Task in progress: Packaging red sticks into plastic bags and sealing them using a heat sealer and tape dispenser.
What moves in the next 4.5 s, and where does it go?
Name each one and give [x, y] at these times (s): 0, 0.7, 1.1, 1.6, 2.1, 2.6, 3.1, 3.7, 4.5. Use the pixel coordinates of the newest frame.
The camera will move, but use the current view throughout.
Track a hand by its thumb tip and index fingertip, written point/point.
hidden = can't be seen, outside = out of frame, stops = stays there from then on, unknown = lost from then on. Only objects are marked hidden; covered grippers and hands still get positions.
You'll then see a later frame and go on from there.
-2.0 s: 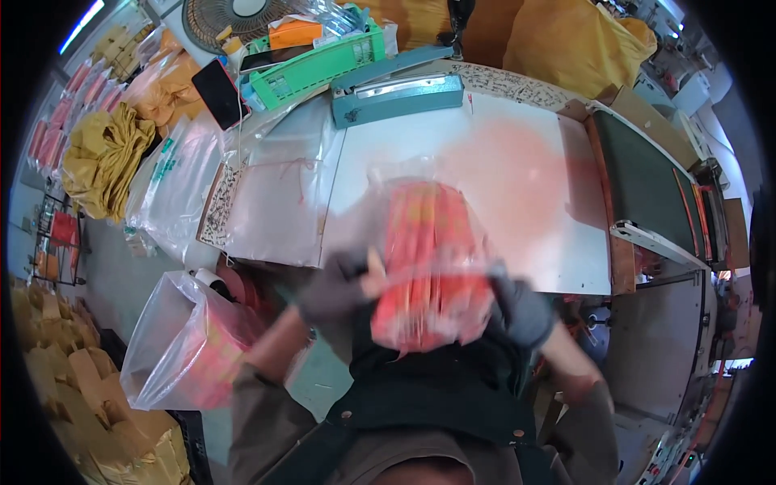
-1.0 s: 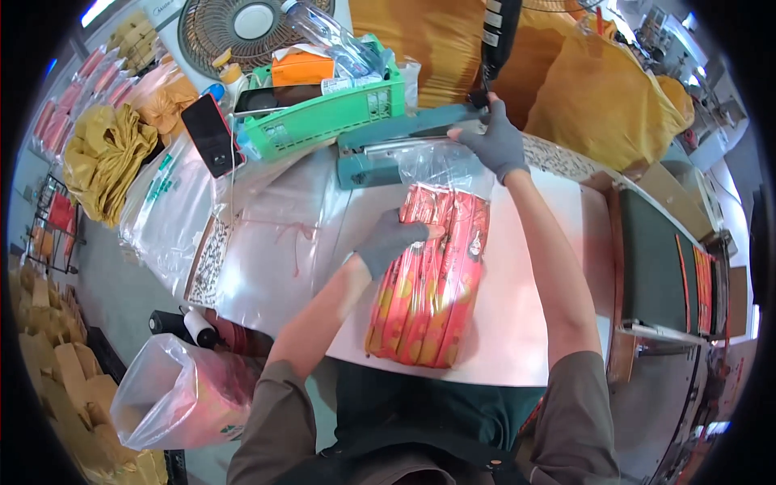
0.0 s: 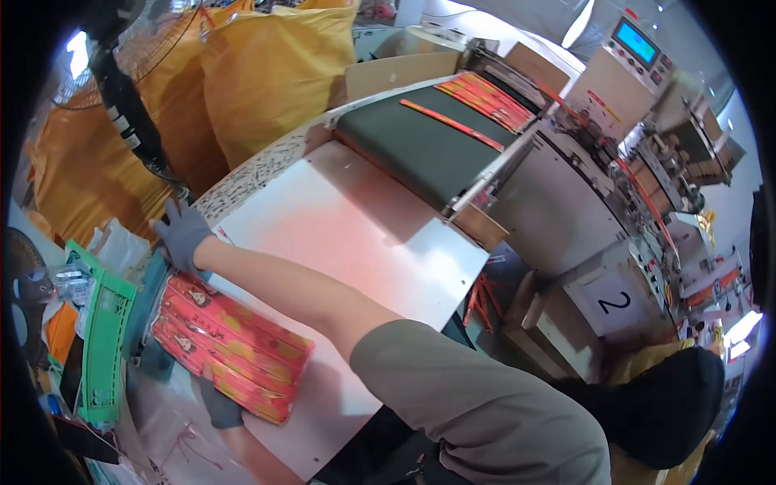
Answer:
red stick packets in clear bag: [230, 346] [234, 371] stops
teal heat sealer: [155, 309] [164, 289] stops
yellow woven sack: [649, 360] [649, 360] [649, 360] [649, 360] [649, 360] [575, 474] [555, 451] [561, 448] [560, 441]
left hand: [197, 363]/[199, 345] [286, 296]/[264, 283] [283, 271]/[258, 261] [275, 261]/[251, 253] [264, 259]/[238, 249] [252, 262]/[227, 253] [265, 287]/[241, 278] [269, 295]/[243, 289] [275, 299]/[249, 293]
right hand: [164, 256]/[154, 224] [388, 276]/[390, 266] [380, 272]/[379, 256] [363, 282]/[363, 260] [514, 324]/[520, 317] [505, 435]/[503, 433] [470, 397]/[469, 397] [465, 391]/[463, 391] [464, 391]/[464, 391]

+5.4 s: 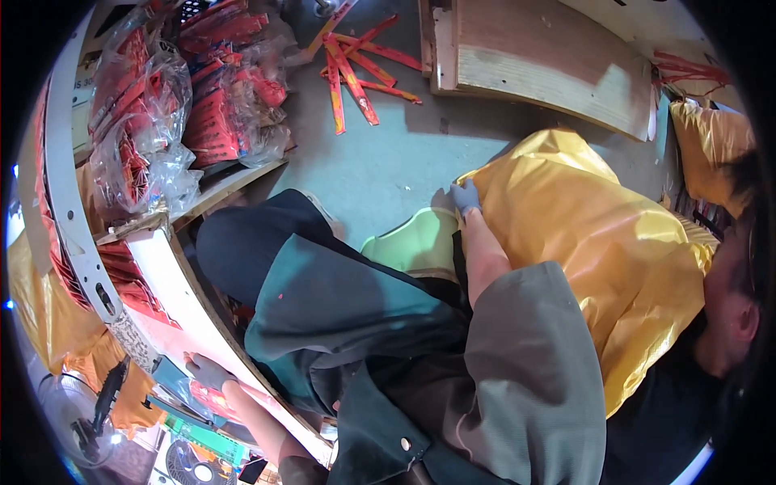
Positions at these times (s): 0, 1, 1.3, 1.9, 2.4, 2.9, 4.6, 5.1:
yellow woven sack: [588, 249] [615, 292] [615, 291] [613, 286] [647, 281] [662, 200] [383, 107] [272, 216]
bundle of red stick packets: [127, 281] [127, 281] [127, 281] [127, 281] [127, 281] [127, 281] [127, 281] [134, 295]
right hand: [449, 183]/[458, 183] [438, 186]/[453, 182] [436, 185]/[455, 178] [436, 184]/[456, 179] [444, 197]/[460, 186] [474, 189]/[483, 175] [354, 44]/[372, 29] [123, 300]/[98, 277]

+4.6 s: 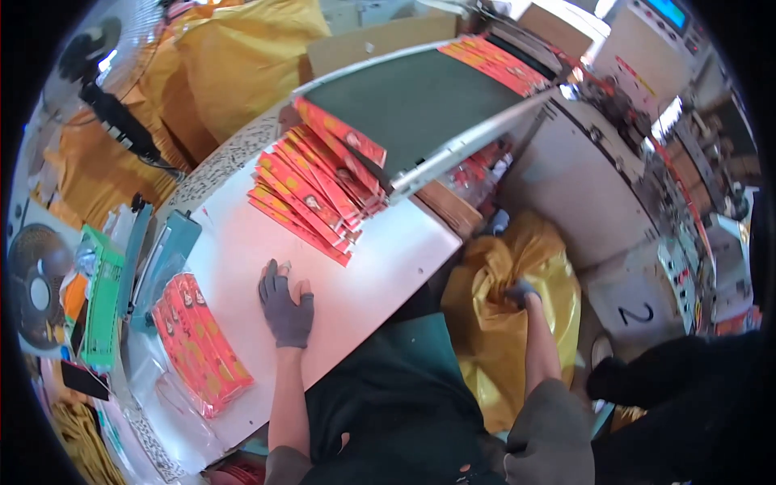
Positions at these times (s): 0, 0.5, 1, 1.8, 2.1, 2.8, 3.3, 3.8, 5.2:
yellow woven sack: [509, 309] [492, 304] stops
bundle of red stick packets: [315, 188] [294, 195] [301, 252] [237, 332] [305, 400] [308, 422] [313, 422] [320, 399] [203, 366]
small clear plastic bag: hidden hidden hidden hidden hidden [179, 429] [187, 409] [235, 374] [184, 351]
left hand: [305, 280]/[290, 261] [266, 222]/[254, 211] [282, 250]/[280, 238] [270, 399]/[146, 321] [313, 411]/[259, 343] [180, 444]/[183, 447] [200, 411]/[200, 407] [304, 426]/[293, 421] [186, 354]/[183, 326]
right hand: [518, 274]/[526, 274] [297, 184]/[314, 147] [297, 237]/[307, 215] [257, 387]/[229, 264] [267, 422]/[232, 349] [243, 390]/[242, 391] [247, 385]/[247, 382] [308, 389]/[290, 343] [115, 270]/[123, 243]

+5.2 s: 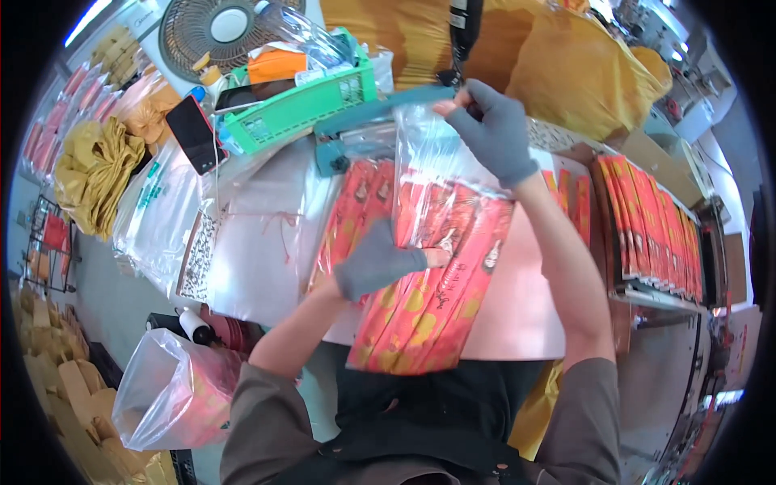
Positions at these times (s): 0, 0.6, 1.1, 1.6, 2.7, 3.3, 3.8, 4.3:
red stick packets in clear bag: [354, 212] [354, 212] [354, 212] [381, 303] [158, 405] [190, 405] hidden hidden
bundle of red stick packets: [434, 276] [411, 201] [418, 205] [367, 276] [148, 397] [181, 404] hidden hidden
small clear plastic bag: [434, 249] [410, 196] [414, 200] [364, 262] [148, 397] [181, 404] hidden hidden
large clear bag of red packs: [176, 390] [176, 390] [176, 390] [176, 390] [175, 403] [173, 401] [180, 395] [186, 414]
left hand: [446, 257]/[445, 226] [389, 159]/[392, 154] [395, 152]/[403, 157] [336, 253]/[338, 236] [137, 441]/[119, 422] [136, 448]/[112, 427] [128, 428]/[125, 415] unknown
right hand: [440, 116]/[468, 110] [437, 96]/[446, 99] [444, 108]/[454, 93] [410, 262]/[393, 247] [166, 399]/[139, 369] [183, 408]/[169, 394] [191, 353]/[194, 340] [414, 150]/[429, 127]

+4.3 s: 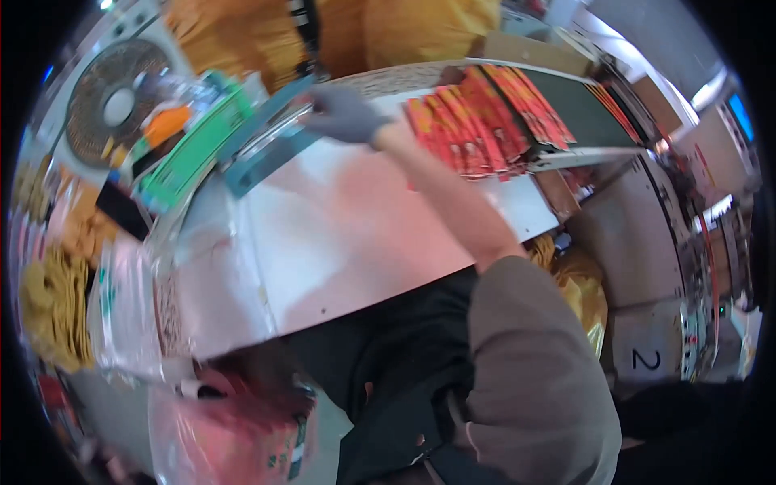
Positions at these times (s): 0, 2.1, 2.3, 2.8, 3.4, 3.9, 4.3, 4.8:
bundle of red stick packets: [483, 124] [462, 167] [452, 271] [417, 304] [401, 310] [416, 302] [408, 289] [378, 179]
small clear plastic bag: hidden hidden hidden [213, 293] [285, 247] [322, 239] [390, 263] [384, 169]
right hand: [294, 126]/[300, 106] [454, 223]/[470, 94] [448, 235]/[436, 197] [387, 244]/[380, 248] [362, 249]/[353, 249] [390, 233]/[378, 188] [441, 310]/[430, 292] [465, 111]/[472, 101]

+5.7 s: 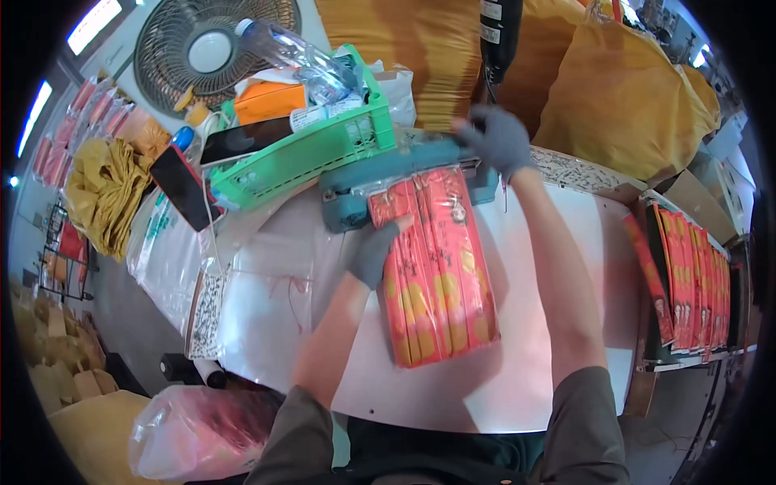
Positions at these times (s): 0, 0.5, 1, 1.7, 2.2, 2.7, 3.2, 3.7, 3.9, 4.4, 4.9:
teal heat sealer: [400, 172] [385, 179] [407, 176] stops
bundle of red stick packets: [434, 267] [418, 267] [402, 298] [393, 299] stops
small clear plastic bag: [434, 261] [419, 263] [405, 285] [394, 290] stops
bundle of red stick packets: [689, 281] [689, 281] [674, 291] [658, 299] [596, 302] [504, 411] [580, 407] outside [445, 477] [411, 478] [429, 479]
small clear plastic bag: hidden hidden hidden hidden hidden hidden hidden hidden [257, 351] [267, 327] [339, 367]
left hand: [405, 219]/[406, 204] [373, 227]/[389, 215] [422, 261]/[424, 222] [567, 276]/[563, 243] [558, 262]/[542, 225] [497, 423]/[501, 397] [532, 447]/[557, 384] [517, 459]/[477, 367] [464, 419]/[424, 364] [238, 329]/[242, 330] [347, 351]/[349, 355]
right hand: [452, 118]/[465, 108] [442, 132]/[455, 127] [688, 242]/[699, 240] [677, 283]/[682, 282] [612, 258]/[628, 254] [524, 423]/[539, 375] [532, 457]/[582, 388] [518, 464]/[520, 406] [460, 405]/[447, 394] [425, 394]/[416, 388] [439, 393]/[433, 388]

